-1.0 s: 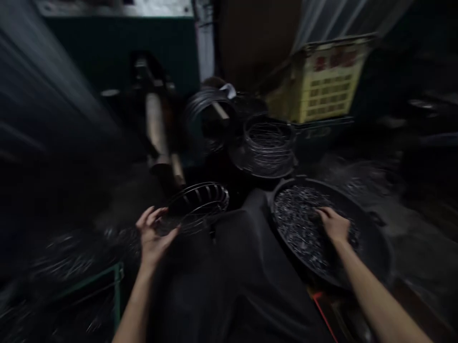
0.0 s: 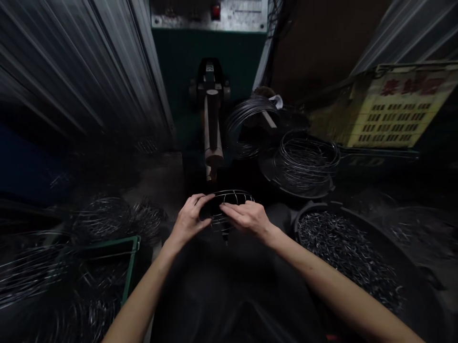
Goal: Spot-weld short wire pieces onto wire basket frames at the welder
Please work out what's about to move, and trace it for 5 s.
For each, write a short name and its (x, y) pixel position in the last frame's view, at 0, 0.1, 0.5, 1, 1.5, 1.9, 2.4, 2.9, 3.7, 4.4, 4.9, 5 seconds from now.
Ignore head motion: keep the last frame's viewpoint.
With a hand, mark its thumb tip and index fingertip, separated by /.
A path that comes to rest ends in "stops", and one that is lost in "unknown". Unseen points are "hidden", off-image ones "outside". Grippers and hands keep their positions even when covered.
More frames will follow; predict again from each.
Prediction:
round wire basket frame: (226, 210) (226, 209) (225, 207) (222, 202) (219, 195) (214, 192) (221, 198) (227, 205) (224, 205) (223, 209) (222, 204) (221, 203)
left hand: (209, 216)/(213, 196) (208, 216)/(212, 196) (206, 215)/(209, 195) (204, 210)/(206, 192) (203, 203)/(204, 186) (199, 200)/(202, 182) unknown
right hand: (228, 212)/(220, 207) (228, 212)/(220, 208) (226, 211)/(219, 208) (223, 206)/(215, 204) (221, 198)/(214, 197) (220, 198)/(212, 197) (274, 212)/(270, 205) (316, 227)/(318, 231) unknown

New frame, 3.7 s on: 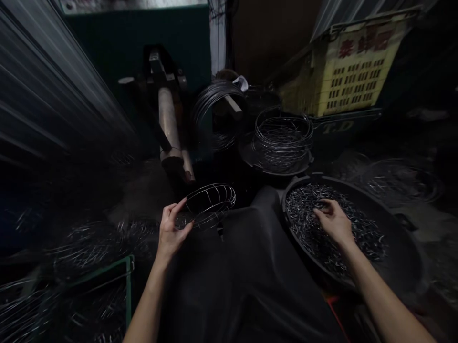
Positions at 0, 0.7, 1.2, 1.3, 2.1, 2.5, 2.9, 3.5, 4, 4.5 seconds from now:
round wire basket frame: (205, 207) (204, 211) (200, 207) (200, 205) (196, 198) (195, 197) (192, 193) (190, 192) (198, 207) (215, 226)
left hand: (190, 219)/(184, 199) (190, 223)/(192, 200) (186, 221)/(183, 199) (186, 220)/(183, 198) (185, 214)/(183, 195) (183, 213)/(180, 193) (181, 208)/(179, 189) (181, 209)/(160, 189) (181, 226)/(170, 206) (198, 233)/(191, 209)

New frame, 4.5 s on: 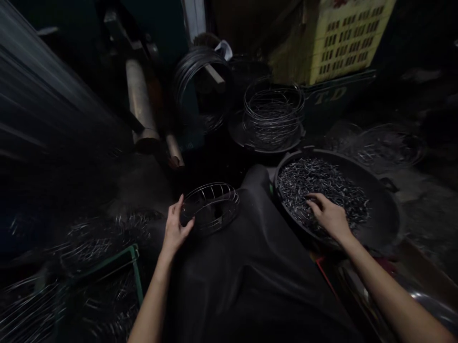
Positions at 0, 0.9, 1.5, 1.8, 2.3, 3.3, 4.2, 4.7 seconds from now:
round wire basket frame: (209, 209) (199, 194) (191, 191) (189, 187) (185, 184) hidden (202, 192) (200, 198)
left hand: (194, 217)/(183, 195) (186, 206)/(180, 186) (179, 203)/(172, 185) (177, 200)/(170, 182) (174, 199)/(168, 181) unknown
right hand: (306, 202)/(304, 197) (200, 195)/(193, 194) (194, 194)/(187, 194) (193, 192)/(185, 193) (190, 190)/(182, 191) (277, 184)/(274, 180) (273, 204)/(271, 203) (211, 202)/(205, 197)

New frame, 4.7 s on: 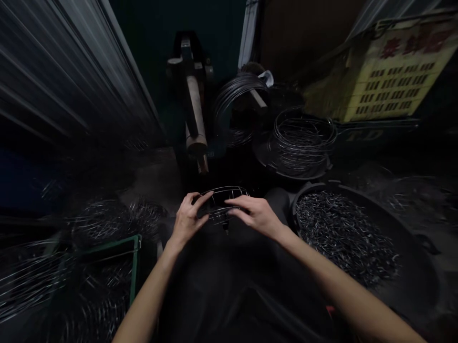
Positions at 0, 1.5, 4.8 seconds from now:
round wire basket frame: (221, 205) (212, 191) (207, 213)
left hand: (206, 211)/(210, 192) (198, 200)/(196, 182) (187, 234)/(179, 211)
right hand: (233, 211)/(227, 204) (216, 194)/(207, 194) (269, 235)/(268, 227)

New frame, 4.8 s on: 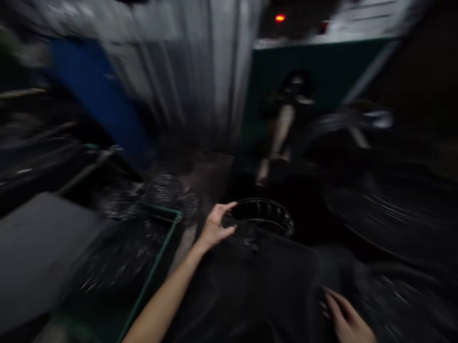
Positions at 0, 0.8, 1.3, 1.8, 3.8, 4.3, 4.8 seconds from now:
round wire basket frame: (259, 219) (270, 219) (271, 211) (269, 206) (268, 195) (267, 201) (265, 207)
left hand: (235, 226)/(236, 205) (252, 217)/(258, 201) (251, 212)/(257, 197) (249, 208)/(256, 196) (247, 197)/(252, 185) unknown
right hand: (317, 280)/(318, 273) (278, 222)/(266, 214) (276, 216)/(267, 211) (274, 212)/(264, 207) (268, 200)/(261, 196) outside/(438, 338) outside

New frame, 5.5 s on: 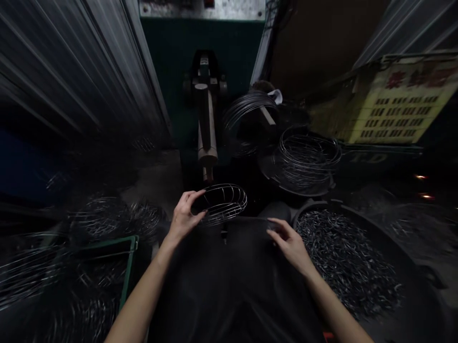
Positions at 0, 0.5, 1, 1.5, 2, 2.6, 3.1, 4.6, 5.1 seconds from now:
round wire basket frame: (218, 204) (220, 207) (217, 205) (216, 195) (214, 194) (210, 193) (216, 210) (210, 214) (222, 215)
left hand: (205, 208)/(205, 191) (207, 210)/(208, 192) (203, 210)/(202, 192) (201, 203)/(201, 186) (200, 201)/(201, 183) (197, 205)/(180, 181) (196, 220)/(180, 199) (198, 225)/(193, 205) (207, 218)/(210, 198)
right hand: (270, 229)/(268, 221) (223, 205)/(216, 202) (221, 205)/(214, 204) (221, 199)/(212, 197) (220, 197)/(212, 195) (243, 211)/(234, 201) (313, 268)/(307, 265) unknown

